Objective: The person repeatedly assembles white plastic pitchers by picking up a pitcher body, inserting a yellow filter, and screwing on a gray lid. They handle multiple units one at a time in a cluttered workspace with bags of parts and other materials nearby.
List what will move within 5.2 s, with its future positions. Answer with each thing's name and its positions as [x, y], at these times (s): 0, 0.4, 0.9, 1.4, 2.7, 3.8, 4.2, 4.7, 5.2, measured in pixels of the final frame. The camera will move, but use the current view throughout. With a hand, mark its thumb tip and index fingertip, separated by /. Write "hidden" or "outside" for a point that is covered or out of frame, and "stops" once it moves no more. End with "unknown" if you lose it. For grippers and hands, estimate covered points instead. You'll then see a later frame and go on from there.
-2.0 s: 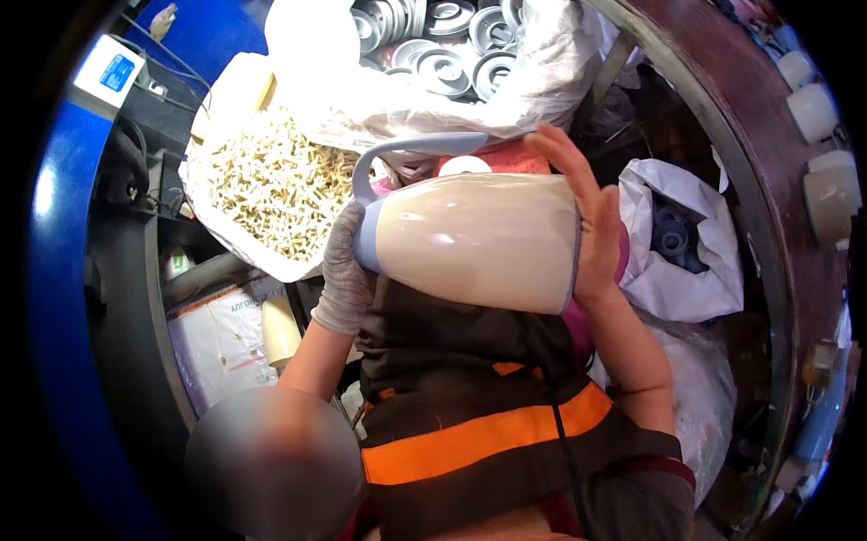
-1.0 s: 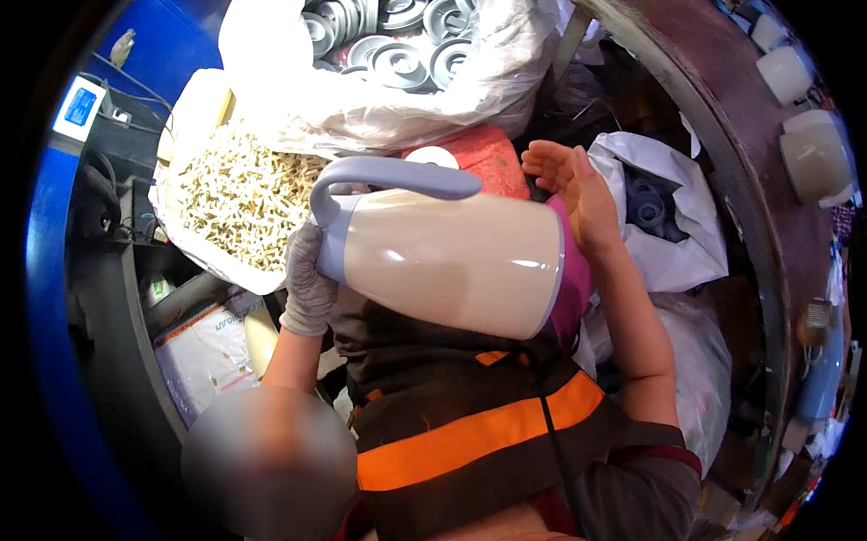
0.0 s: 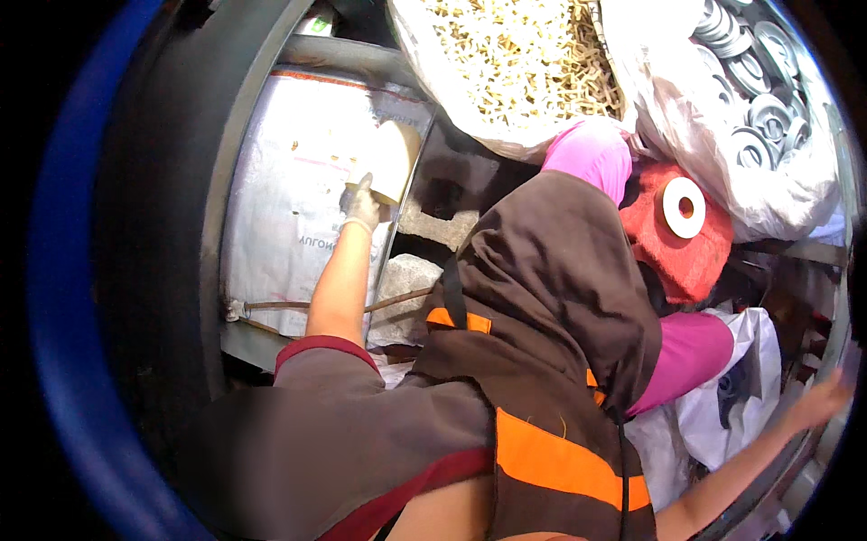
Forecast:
cream pitcher body: [389, 161] [350, 86] [620, 315] [603, 341] [598, 312] [598, 318] [580, 303] [560, 289] [576, 282]
cream plastic sprue: hidden [350, 75] [616, 320] hidden hidden hidden hidden hidden hidden
left hand: [365, 169]/[364, 174] [303, 114]/[321, 103] [626, 250]/[646, 257] [682, 332]/[680, 296] [668, 259]/[668, 268] [651, 257]/[663, 276] [631, 242]/[637, 252] [618, 209]/[626, 225] [638, 197]/[651, 219]

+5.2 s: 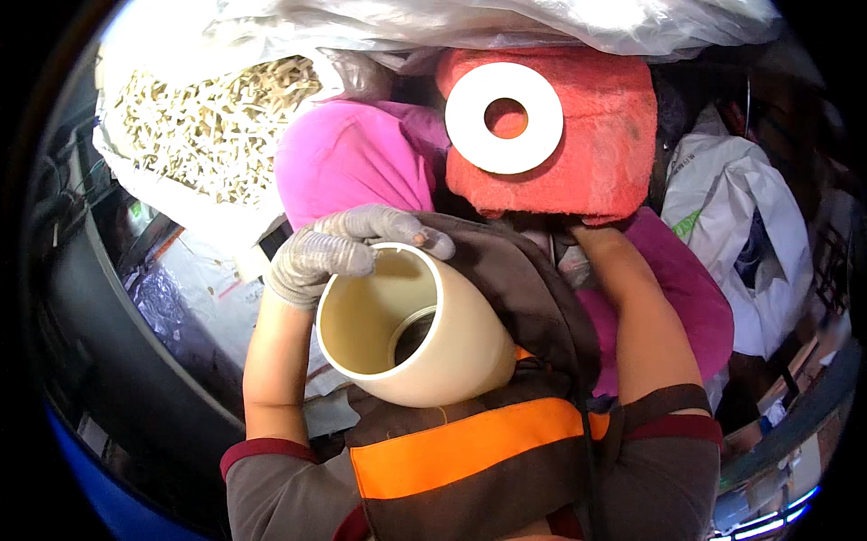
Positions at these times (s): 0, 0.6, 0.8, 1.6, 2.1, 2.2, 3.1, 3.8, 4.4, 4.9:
cream pitcher body: [413, 329] [412, 388] [439, 413] [419, 394] [495, 390] [497, 389] [496, 382] [493, 414] [554, 407] [580, 247]
gray pitcher top with handle: hidden [653, 359] [720, 364] [614, 275] [553, 294] [561, 294] [560, 291] [550, 346] [677, 376] [655, 197]
white ring-shaped disc: [504, 118] [504, 118] [504, 118] [504, 118] [504, 118] [504, 118] [504, 118] [504, 118] [535, 111] [834, 363]
left hand: [355, 265]/[418, 243] [409, 324]/[466, 283] [468, 388]/[539, 331] [388, 342]/[442, 308] [452, 246]/[531, 270] [457, 235]/[540, 270] [472, 251]/[551, 247] [517, 427]/[559, 341] [557, 147]/[550, 55] unknown
right hand: [546, 228]/[546, 220] [682, 324]/[684, 289] [758, 411]/[751, 367] [675, 338]/[688, 286] [644, 353]/[618, 304] [647, 354]/[623, 305] [622, 323]/[613, 284] [608, 338]/[605, 307] [712, 431]/[695, 424] [688, 268]/[703, 189]

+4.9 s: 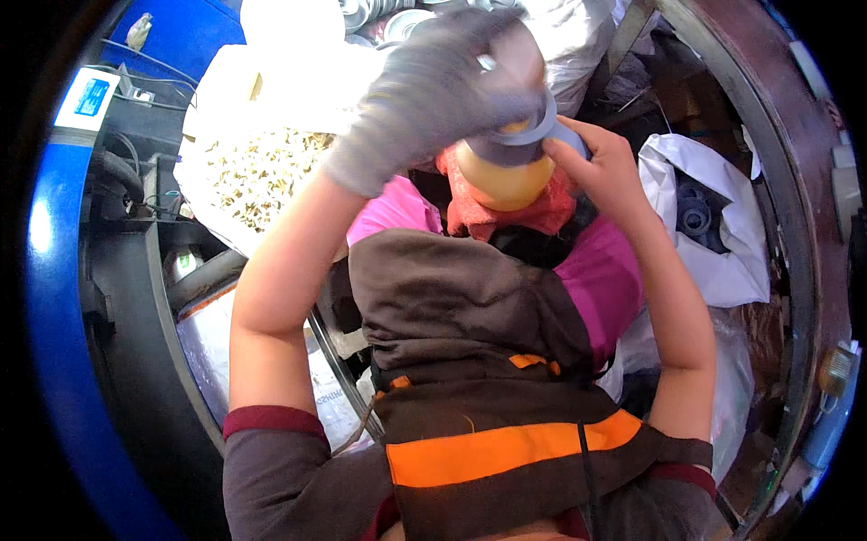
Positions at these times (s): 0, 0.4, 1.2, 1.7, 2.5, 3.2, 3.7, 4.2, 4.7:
cream pitcher body: [505, 176] [498, 173] [500, 172] [516, 179] [566, 191] [461, 230] [458, 209] [464, 211] [323, 166]
gray pitcher top with handle: [522, 133] [504, 130] [505, 123] [590, 155] [606, 98] [374, 190] [353, 185] [357, 196] [243, 170]
gray round base lid: hidden hidden hidden hidden hidden [503, 46] [503, 46] [502, 70] [461, 119]
white ring-shaped disc: [508, 61] [521, 69] [531, 89] [536, 102] [466, 169] [457, 156] stops
plastic bag of gray lids: [393, 41] [393, 41] [393, 41] [393, 41] [393, 41] [432, 39] [416, 51] [429, 56] [429, 56]
left hand: [523, 101]/[511, 30] [550, 88]/[544, 19] [577, 92]/[553, 26] [558, 122]/[552, 49] [479, 138]/[471, 118] [349, 178]/[387, 172] [327, 170]/[370, 157] [329, 184]/[367, 168] [258, 228]/[279, 205]
right hand: [549, 145]/[553, 126] [568, 165]/[583, 149] [554, 186]/[556, 172] [552, 213]/[559, 205] [647, 159]/[641, 162] [530, 1]/outside [580, 122]/[576, 110] [493, 46]/[513, 20] [438, 129]/[436, 96]

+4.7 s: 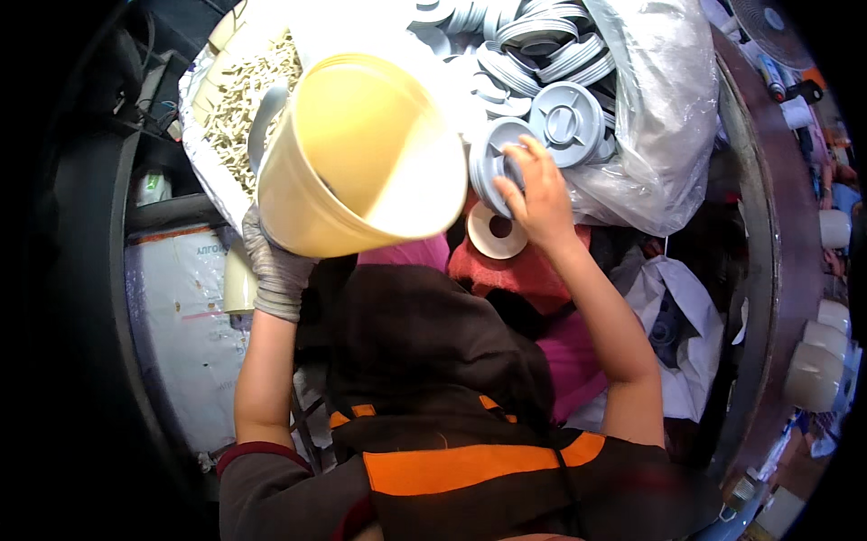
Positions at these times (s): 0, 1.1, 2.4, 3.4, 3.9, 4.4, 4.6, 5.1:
cream pitcher body: [359, 160] [447, 306] [533, 317] [537, 380] hidden hidden hidden hidden
gray pitcher top with handle: [267, 122] [341, 260] [418, 284] [453, 310] hidden hidden hidden hidden
gray round base lid: [504, 165] [545, 295] [614, 309] [587, 403] hidden hidden hidden hidden
cream pitcher body: [240, 279] [240, 279] [240, 279] [240, 279] [240, 279] [245, 261] [218, 260] [456, 298]
cream plastic sprue: hidden hidden hidden hidden hidden hidden [222, 220] [479, 314]
left hand: [259, 202]/[291, 180] [328, 228]/[360, 222] [411, 258]/[440, 239] [471, 295]/[492, 276] [230, 242]/[200, 238] [222, 274]/[226, 274] [178, 294]/[193, 279] [383, 270]/[404, 263]
right hand: [498, 184]/[513, 149] [538, 367]/[575, 307] [645, 310]/[634, 263] [666, 313]/[628, 277] unknown

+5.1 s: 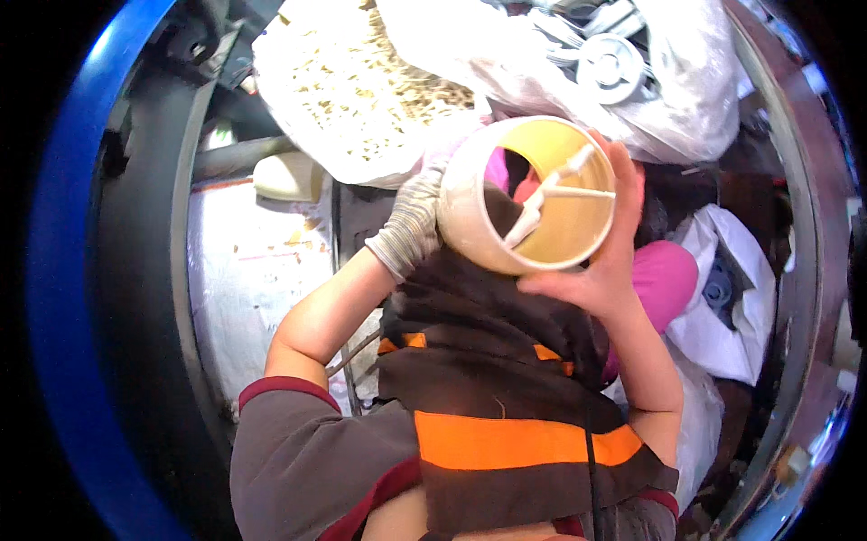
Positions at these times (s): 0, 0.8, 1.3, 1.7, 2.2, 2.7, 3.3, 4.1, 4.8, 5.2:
cream pitcher body: [526, 196] [553, 273] [544, 257] [565, 268] [544, 325] [536, 322] [526, 335] [613, 278] [594, 191] [594, 189]
gray pitcher top with handle: hidden hidden hidden hidden [656, 381] [595, 224] [580, 250] [724, 246] [625, 164] [627, 143]
white ring-shaped disc: [563, 150] [563, 150] [563, 150] [563, 150] [563, 150] [563, 150] [563, 150] [571, 149] [667, 128] hidden
left hand: [458, 170]/[476, 170] [431, 113]/[431, 94] [538, 148]/[551, 168] [564, 187]/[577, 193] [590, 248]/[604, 259] [542, 171]/[581, 207] [566, 246]/[584, 241] [586, 174]/[579, 132] [676, 159]/[691, 104] [729, 148]/[743, 77]
right hand: [518, 295]/[606, 143] [586, 310]/[610, 285] [659, 340]/[652, 341] [588, 405]/[578, 408] [675, 415]/[692, 386] [658, 278]/[647, 255] [635, 283]/[628, 259] [757, 296]/[726, 306] [655, 210]/[669, 206] [652, 215]/[671, 207]

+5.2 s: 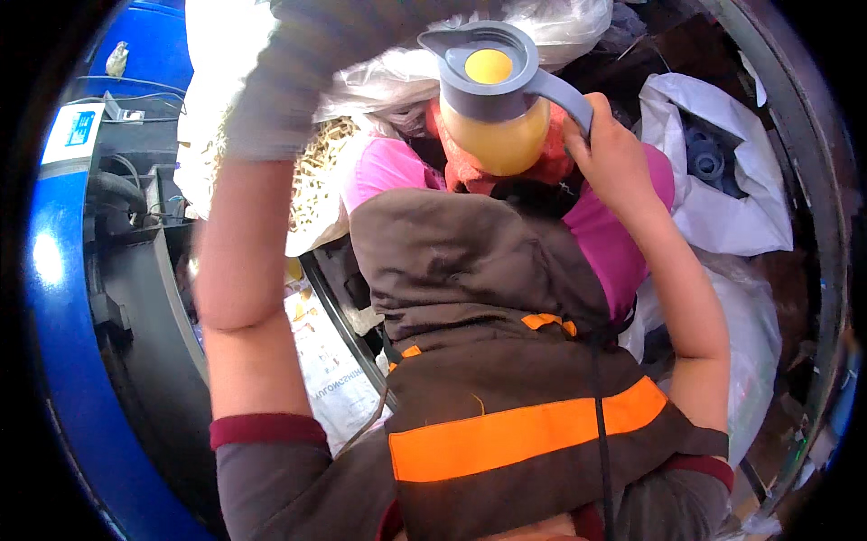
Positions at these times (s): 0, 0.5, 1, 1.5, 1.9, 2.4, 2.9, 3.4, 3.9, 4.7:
cream pitcher body: [494, 138] [489, 135] [550, 214] [459, 191] [350, 168] [361, 160] [390, 211] [428, 191] hidden hidden
gray pitcher top with handle: [489, 74] [487, 70] [556, 102] [392, 139] [273, 218] [287, 217] [317, 220] [322, 172] hidden hidden
gray round base lid: hidden hidden [455, 14] [455, 14] [466, 17] [440, 72] [494, 183] hidden hidden hidden
cream pitcher body: [260, 276] [260, 276] [260, 276] [260, 276] [260, 276] [260, 276] [260, 276] [260, 276] [260, 276] [229, 284]
left hand: [540, 2]/outside outside [486, 91]/[469, 53] [398, 124]/[400, 123] [246, 197]/[262, 182] [266, 204]/[287, 184] [295, 183]/[322, 169] [323, 182]/[336, 149] [284, 197]/[278, 189] [223, 308]/[211, 301]
right hand: [563, 128]/[579, 106] [561, 120]/[576, 104] [630, 118]/[622, 126] [465, 71]/[472, 76] [470, 23]/[466, 1] [454, 82]/[435, 30] [517, 227]/[477, 138] [573, 100]/[550, 99] unknown

